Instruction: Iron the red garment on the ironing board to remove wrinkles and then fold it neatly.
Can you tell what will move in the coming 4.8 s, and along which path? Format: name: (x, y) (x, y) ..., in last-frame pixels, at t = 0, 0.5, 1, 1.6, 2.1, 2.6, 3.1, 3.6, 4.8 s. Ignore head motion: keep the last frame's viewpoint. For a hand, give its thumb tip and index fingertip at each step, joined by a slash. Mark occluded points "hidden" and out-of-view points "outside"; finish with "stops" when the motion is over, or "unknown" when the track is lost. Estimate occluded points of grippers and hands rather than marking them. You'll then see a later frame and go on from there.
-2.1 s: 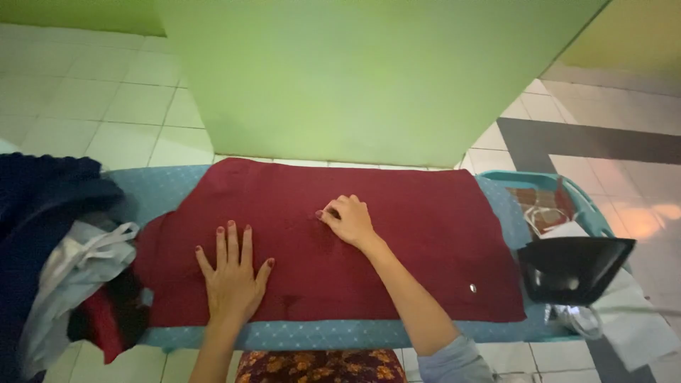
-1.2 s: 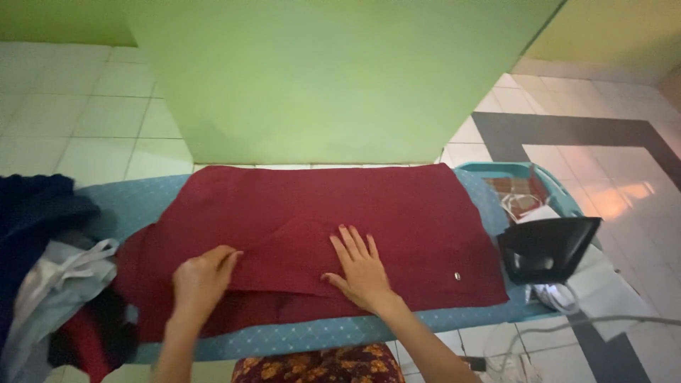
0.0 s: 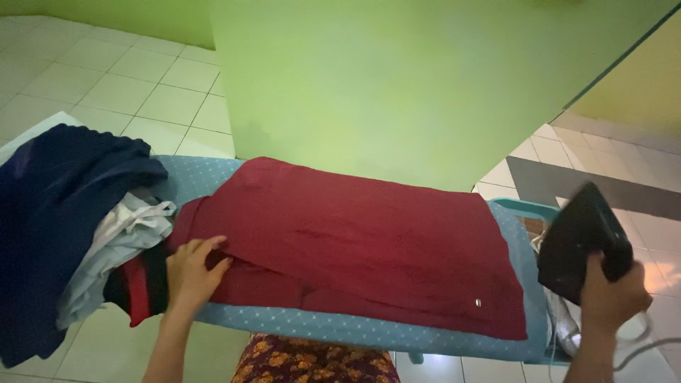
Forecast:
dark red garment: (351, 250) (344, 244) (335, 239) (334, 239) (341, 240) (335, 234) stops
black corded iron: (583, 245) (382, 269) (347, 246) (333, 250) (326, 263) (339, 267) (379, 275) (408, 224) (528, 247)
left hand: (227, 261)/(224, 239) (223, 244)/(230, 241) (218, 246)/(224, 247) (212, 248)/(219, 239) (217, 249)/(223, 246) (280, 256)/(292, 238) (313, 257)/(310, 230) (322, 259)/(315, 225) (298, 277)/(296, 239)
right hand: (598, 254)/(615, 266) (388, 267)/(399, 254) (363, 247)/(368, 233) (341, 242)/(350, 231) (335, 260)/(342, 247) (350, 269)/(357, 253) (390, 277)/(405, 263) (416, 218)/(427, 206) (536, 231)/(557, 232)

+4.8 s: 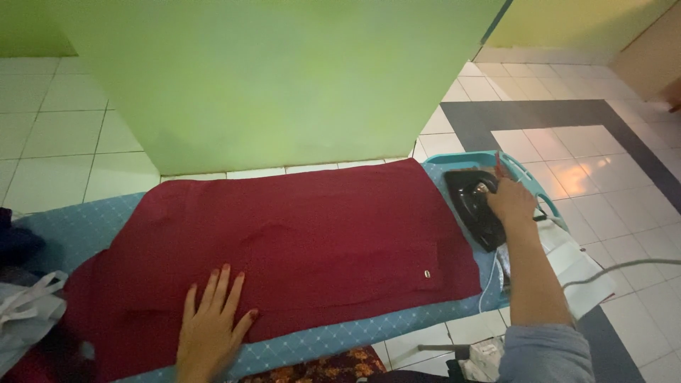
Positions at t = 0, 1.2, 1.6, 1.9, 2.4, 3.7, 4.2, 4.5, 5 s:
dark red garment: (282, 255) (286, 265) (295, 264) (300, 271) (302, 280) stops
black corded iron: (477, 206) (492, 207) (492, 207) (492, 207) (492, 207) (491, 210) (504, 206) (478, 178) (297, 200)
left hand: (255, 314)/(241, 274) (187, 327)/(201, 300) (179, 327)/(198, 298) (175, 345)/(193, 312) outside/(207, 352) (131, 271)/(128, 278) (131, 275)/(119, 303) (137, 283)/(141, 299) (147, 277)/(150, 276)
right hand: (481, 191)/(499, 186) (432, 253)/(447, 248) (435, 256)/(442, 246) (446, 265)/(450, 252) (464, 279)/(475, 270) (495, 205)/(525, 196) (500, 189)/(524, 198) (472, 164)/(495, 156) (292, 191)/(302, 177)

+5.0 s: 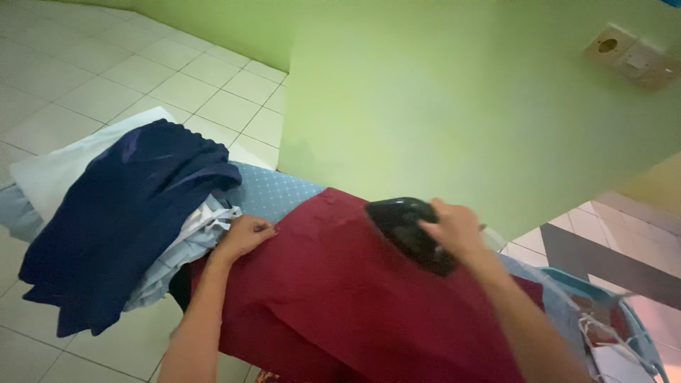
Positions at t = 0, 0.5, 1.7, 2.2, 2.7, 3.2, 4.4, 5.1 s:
black corded iron: (412, 232) (344, 227) (314, 249) (322, 248) (315, 252) (323, 237) (426, 286) (424, 269)
left hand: (278, 232)/(277, 233) (274, 229)/(280, 225) (263, 217)/(266, 203) (262, 231)/(266, 225) (246, 228)/(244, 229) (238, 227)/(237, 228) (331, 238)/(322, 212) (326, 234)/(319, 207)
right hand: (420, 222)/(432, 215) (347, 218)/(358, 209) (320, 242)/(330, 231) (332, 240)/(341, 234) (325, 247)/(331, 234) (330, 231)/(338, 219) (444, 279)/(450, 272) (437, 265)/(450, 259)

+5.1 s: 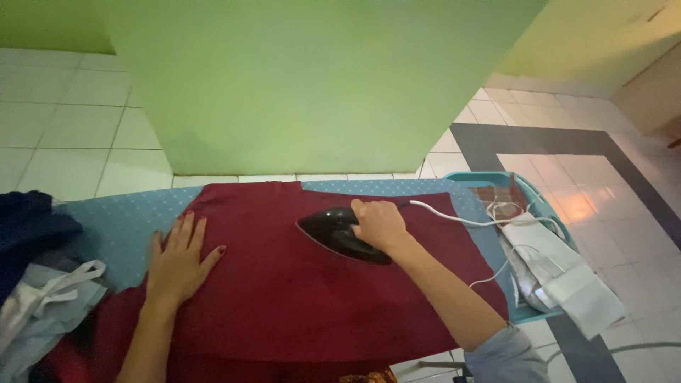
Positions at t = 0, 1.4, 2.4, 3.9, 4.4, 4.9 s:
black corded iron: (344, 232) (418, 252) (441, 219) (230, 214) (225, 219) (227, 231)
left hand: (222, 248)/(204, 221) (222, 247)/(203, 217) (195, 241)/(170, 228) (173, 244)/(171, 244) (169, 246)/(169, 243) (140, 242)/(133, 234)
right hand: (351, 227)/(361, 215) (428, 245)/(433, 238) (449, 213)/(454, 203) (233, 202)/(241, 192) (230, 208)/(236, 197) (231, 221)/(240, 207)

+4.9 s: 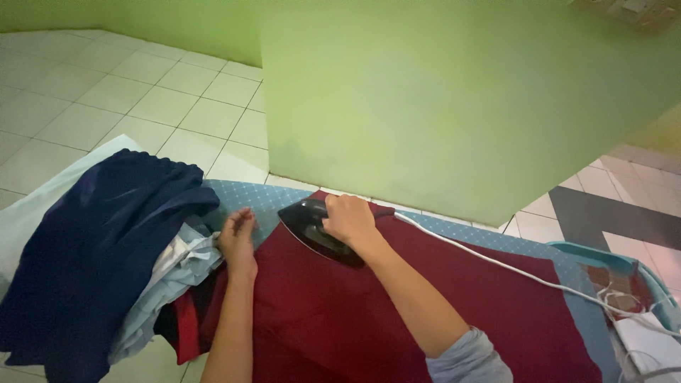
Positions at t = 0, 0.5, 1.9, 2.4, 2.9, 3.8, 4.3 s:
black corded iron: (320, 229) (315, 270) (315, 248) (336, 224) (373, 219) (414, 232) (417, 246)
left hand: (253, 218)/(249, 210) (236, 210)/(237, 206) (232, 209)/(235, 201) (257, 210)/(258, 197) (262, 208)/(262, 196) (271, 210)/(269, 198) (360, 240)/(356, 216)
right hand: (326, 221)/(337, 210) (313, 272)/(335, 251) (300, 245)/(330, 231) (320, 212)/(351, 208) (360, 204)/(389, 205) (402, 221)/(430, 219) (404, 235)/(429, 233)

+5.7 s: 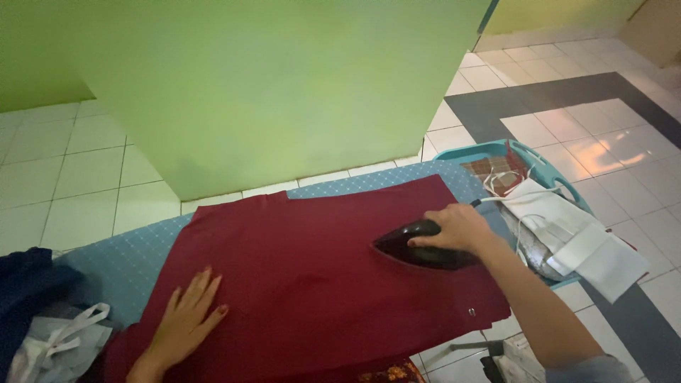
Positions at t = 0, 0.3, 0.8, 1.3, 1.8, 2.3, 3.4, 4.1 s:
black corded iron: (424, 245) (400, 252) (348, 249) (280, 275) (208, 315) (199, 272) (254, 266) (335, 255)
left hand: (225, 308)/(220, 275) (193, 333)/(176, 302) (156, 341)/(133, 324) (135, 348)/(137, 338) (133, 350)/(134, 346) (129, 354)/(133, 348) (129, 345)/(133, 338) (132, 345)/(134, 338)
right hand: (411, 244)/(436, 231) (389, 255)/(412, 233) (334, 248)/(363, 227) (270, 280)/(291, 252) (198, 322)/(220, 286) (168, 275)/(207, 247) (236, 272)/(263, 241) (318, 255)/(344, 230)

